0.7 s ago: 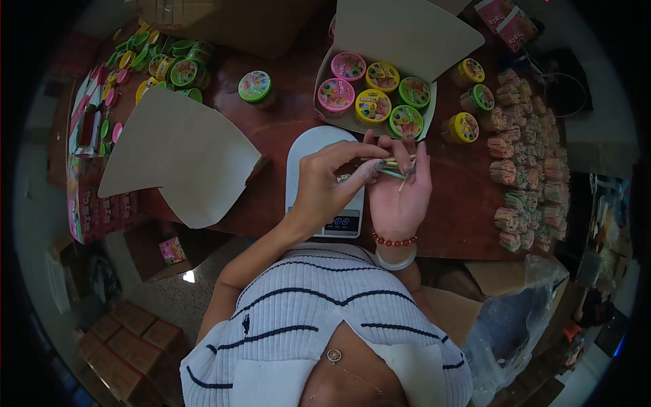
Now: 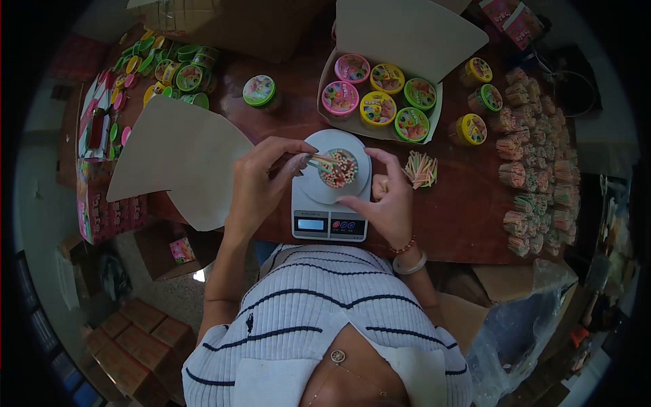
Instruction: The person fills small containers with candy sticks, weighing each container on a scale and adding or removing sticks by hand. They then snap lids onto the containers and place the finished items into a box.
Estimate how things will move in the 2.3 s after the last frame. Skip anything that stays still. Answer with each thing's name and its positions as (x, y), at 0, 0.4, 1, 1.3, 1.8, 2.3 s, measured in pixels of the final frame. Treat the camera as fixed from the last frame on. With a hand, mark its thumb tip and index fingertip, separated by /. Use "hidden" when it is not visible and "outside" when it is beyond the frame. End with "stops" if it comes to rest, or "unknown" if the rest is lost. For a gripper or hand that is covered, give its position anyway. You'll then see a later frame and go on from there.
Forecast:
left hand: (302, 157)/(306, 146) (291, 156)/(295, 145) (304, 158)/(309, 149) (311, 164)/(318, 150) (338, 176)/(349, 162) (393, 167)/(397, 118)
right hand: (354, 181)/(367, 157) (329, 183)/(353, 142) (327, 186)/(347, 147) (327, 185)/(348, 145) (329, 182)/(351, 142) (444, 131)/(431, 109)

